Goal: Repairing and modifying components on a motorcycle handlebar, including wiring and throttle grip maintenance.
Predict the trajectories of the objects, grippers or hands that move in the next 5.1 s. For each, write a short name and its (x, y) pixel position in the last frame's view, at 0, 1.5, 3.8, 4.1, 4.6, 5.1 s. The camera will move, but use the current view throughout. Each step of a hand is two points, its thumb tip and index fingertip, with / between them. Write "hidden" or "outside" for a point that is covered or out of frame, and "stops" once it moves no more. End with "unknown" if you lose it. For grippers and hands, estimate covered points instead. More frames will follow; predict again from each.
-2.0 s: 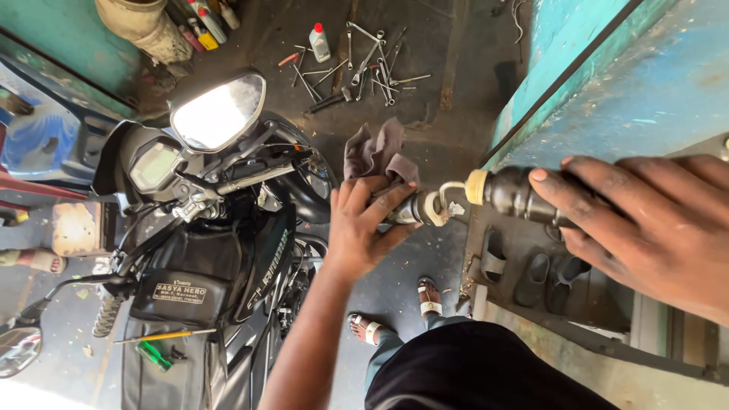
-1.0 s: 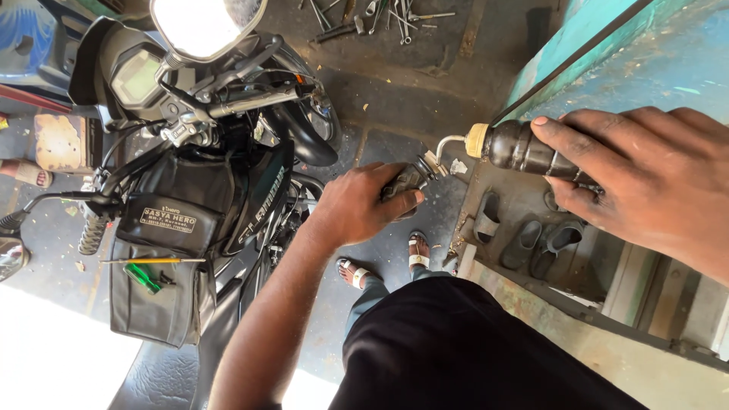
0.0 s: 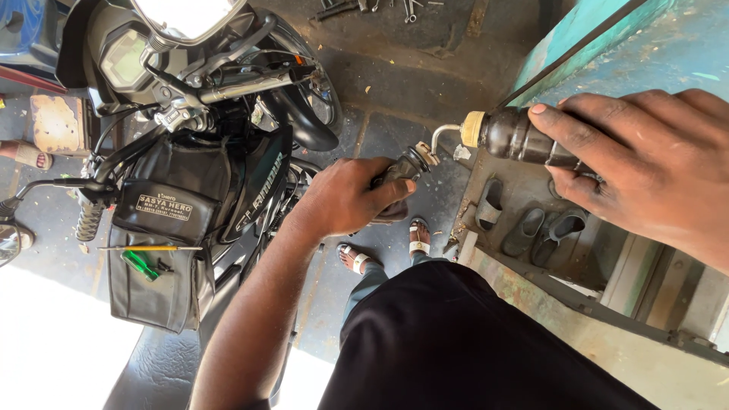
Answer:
dark oil bottle with yellow cap and spout: (526, 136) (498, 138) (438, 14) stops
black rubber throttle grip: (401, 171) (389, 206) hidden (392, 164) (386, 132) (327, 145)
grey-brown cloth rag: (391, 208) (407, 248) hidden (404, 142) (395, 158) (392, 190)
left hand: (414, 188)/(395, 188) (396, 179)/(418, 201) unknown
right hand: (559, 173)/(542, 117) (542, 173)/(524, 121) (441, 84)/(447, 72) (414, 129)/(409, 121) (399, 145)/(378, 110) (343, 150)/(327, 127)

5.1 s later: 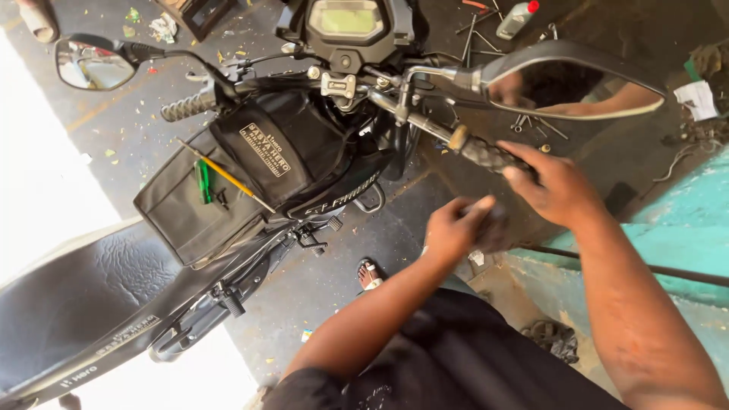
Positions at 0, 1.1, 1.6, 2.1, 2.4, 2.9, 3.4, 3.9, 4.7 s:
black rubber throttle grip: (492, 157) (442, 153) (501, 141) (505, 145) (501, 180) (484, 190) (464, 201) (480, 160) (526, 149)
grey-brown cloth rag: (492, 230) (304, 302) (157, 230) (212, 185) (249, 198) stops
left hand: (481, 202)/(477, 207) (287, 287)/(298, 293) (177, 232)/(173, 231) (240, 191)/(218, 182) (378, 207)/(369, 195) (468, 205)/(447, 187) (482, 181)/(466, 168) (470, 159)/(459, 152) (538, 139)/(532, 159)
right hand: (506, 174)/(502, 144) (461, 180)/(465, 159) (538, 157)/(527, 153) (543, 154)/(537, 156) (532, 141)/(520, 144) (460, 158)/(458, 158) (505, 123)/(495, 112) (554, 105)/(525, 95) (492, 122)/(487, 114)

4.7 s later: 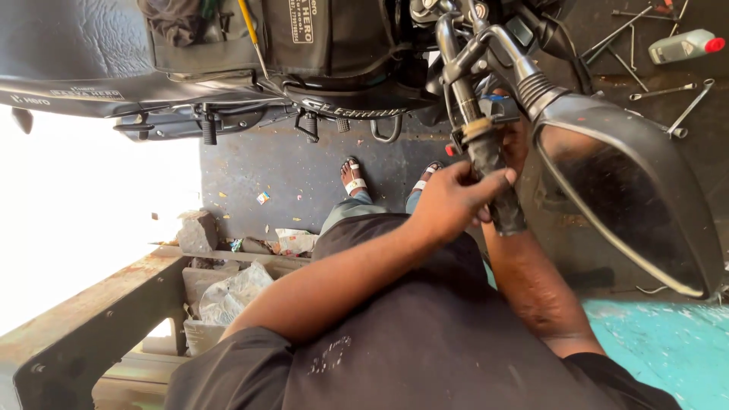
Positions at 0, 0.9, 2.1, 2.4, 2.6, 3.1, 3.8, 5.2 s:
black rubber throttle grip: (493, 177) (505, 173) (505, 173) (513, 180) (528, 172) (520, 190) (517, 218) (517, 218)
black switch housing with blue and red buttons: (492, 112) (498, 96) (502, 87) (466, 100) (446, 107) (451, 109) (465, 123) (501, 137)
left hand: (508, 176)/(492, 191) (465, 132)/(451, 125) (454, 130)/(441, 110) (454, 138)/(447, 122) (438, 136)/(429, 118) (437, 143)/(447, 112) (456, 148)/(450, 126) (486, 159)/(478, 100)
right hand: (505, 128)/(508, 116) (496, 138)/(495, 126) (499, 136)/(512, 117) (510, 146)/(497, 134) (507, 193)/(513, 170) (491, 202)/(499, 185) (499, 143)/(470, 112) (499, 163)/(517, 130)

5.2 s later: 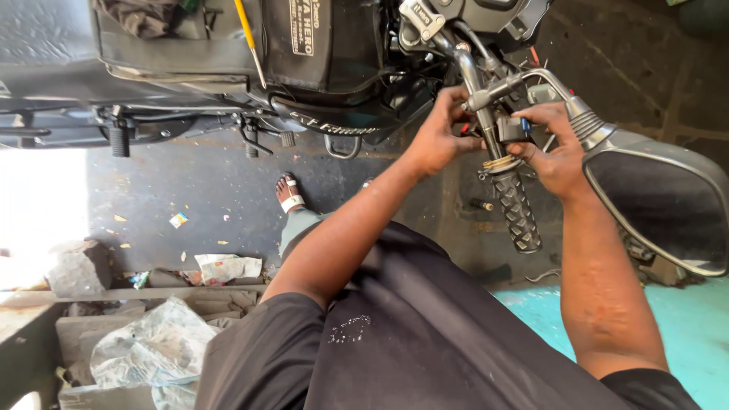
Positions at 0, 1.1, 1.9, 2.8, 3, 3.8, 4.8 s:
black rubber throttle grip: (515, 207) (515, 207) (525, 170) (518, 182) (518, 182) (518, 182) (509, 179)
black switch housing with blue and red buttons: (503, 128) (483, 107) (459, 115) (466, 110) (463, 110) (493, 122) (456, 106)
left hand: (486, 148)/(476, 96) (459, 136)/(455, 109) (450, 133)/(457, 120) (462, 126)/(461, 112) (461, 129)/(465, 114) (472, 139)/(476, 126) (467, 134)/(463, 120)
right hand: (508, 149)/(520, 120) (503, 158)/(519, 123) (497, 178)/(524, 143) (510, 107)/(501, 85) (501, 115)/(481, 83) (506, 115)/(497, 98) (495, 170)/(495, 156)

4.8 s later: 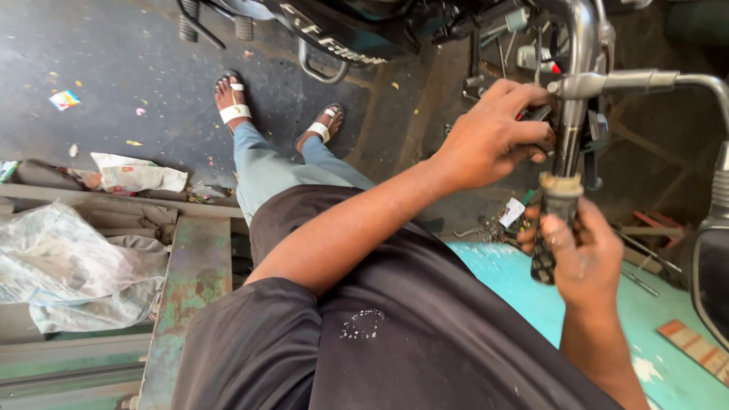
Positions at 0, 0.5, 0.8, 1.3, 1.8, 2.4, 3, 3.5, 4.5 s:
black rubber throttle grip: (555, 228) (560, 211) (554, 194) (560, 185) (558, 187) (557, 182) stops
black switch housing with blue and red buttons: (544, 120) (542, 117) (535, 101) (529, 97) (533, 105) (536, 106) (536, 102) (539, 101) (527, 92)
left hand: (538, 160)/(546, 144) (528, 142)/(546, 124) (521, 135)/(535, 116) (527, 124)/(534, 113) (526, 135)/(537, 119) (531, 124)/(537, 117) (525, 128)/(538, 110) (528, 130)/(539, 111) (528, 135)/(536, 112)
right hand: (550, 219)/(550, 194) (552, 197)/(555, 185) (540, 185)/(548, 175) (540, 178)/(556, 163) (537, 178)/(557, 160) (534, 175)/(555, 156) (533, 177)/(555, 159) (531, 179)/(555, 157) (538, 179)/(551, 162)

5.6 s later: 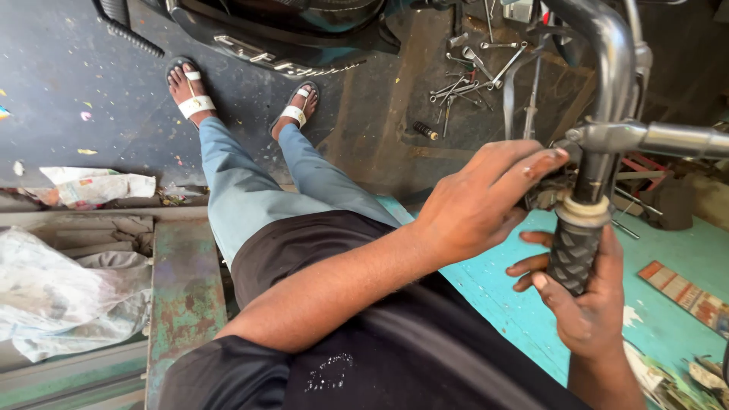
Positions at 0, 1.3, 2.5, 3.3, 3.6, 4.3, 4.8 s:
black rubber throttle grip: (575, 248) (535, 243) (537, 233) stops
black switch housing with blue and red buttons: (547, 191) (578, 189) (561, 197) (584, 167) (602, 170) (582, 190) (578, 182)
left hand: (512, 208)/(562, 151) (519, 212)/(532, 142) (518, 213)/(523, 164) (593, 173)/(546, 164) (589, 168)/(551, 163) (549, 188)/(528, 173) (551, 188)/(528, 167)
right hand: (538, 278)/(588, 212) (519, 280)/(557, 222) (583, 233)/(601, 182) (601, 198)/(620, 170) (611, 191)/(636, 167) (580, 218)/(634, 191) (575, 208)/(625, 184)

